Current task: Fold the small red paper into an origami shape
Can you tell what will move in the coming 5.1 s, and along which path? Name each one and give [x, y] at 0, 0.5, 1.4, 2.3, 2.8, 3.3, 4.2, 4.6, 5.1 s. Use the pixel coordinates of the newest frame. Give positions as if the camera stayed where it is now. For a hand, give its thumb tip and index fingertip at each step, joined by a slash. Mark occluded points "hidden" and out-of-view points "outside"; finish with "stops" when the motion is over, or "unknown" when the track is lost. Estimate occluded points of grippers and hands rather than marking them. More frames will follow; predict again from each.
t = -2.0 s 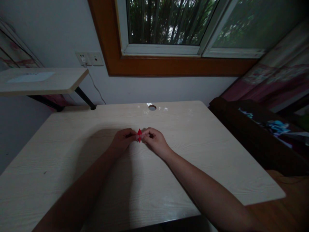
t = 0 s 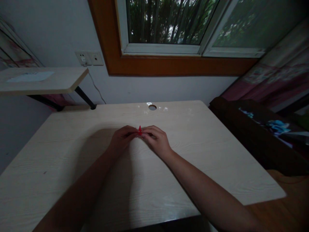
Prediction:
right hand: [143, 135]/[140, 133] [143, 135]/[140, 134] [142, 134]/[143, 134] [142, 134]/[143, 133] [143, 134]/[145, 129] [144, 133]/[145, 129] [140, 134]/[139, 134] [141, 134]/[139, 137] [141, 134]/[139, 137]

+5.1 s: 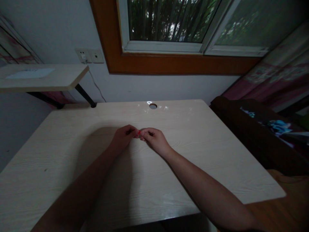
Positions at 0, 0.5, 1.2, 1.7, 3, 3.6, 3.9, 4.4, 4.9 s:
left hand: [138, 132]/[137, 134] [139, 133]/[137, 136] [140, 135]/[139, 137] stops

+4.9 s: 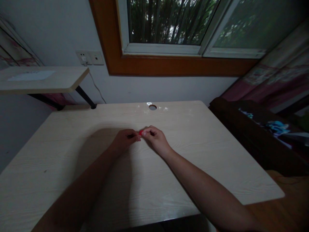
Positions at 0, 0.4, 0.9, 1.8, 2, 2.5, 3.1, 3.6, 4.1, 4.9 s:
left hand: [140, 137]/[139, 140] [140, 134]/[139, 138] [137, 133]/[137, 131] [136, 135]/[136, 134] [137, 134]/[136, 133] [137, 133]/[136, 132] [139, 134]/[138, 137] [139, 136]/[139, 135] stops

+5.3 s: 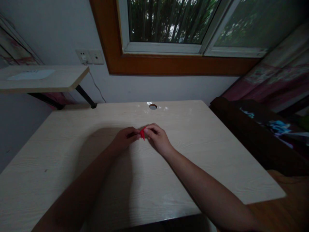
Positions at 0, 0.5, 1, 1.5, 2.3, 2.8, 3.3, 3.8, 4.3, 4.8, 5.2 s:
left hand: [141, 136]/[141, 136] [139, 137]/[140, 135] [139, 135]/[139, 132] [138, 132]/[134, 127] [139, 137]/[141, 134] stops

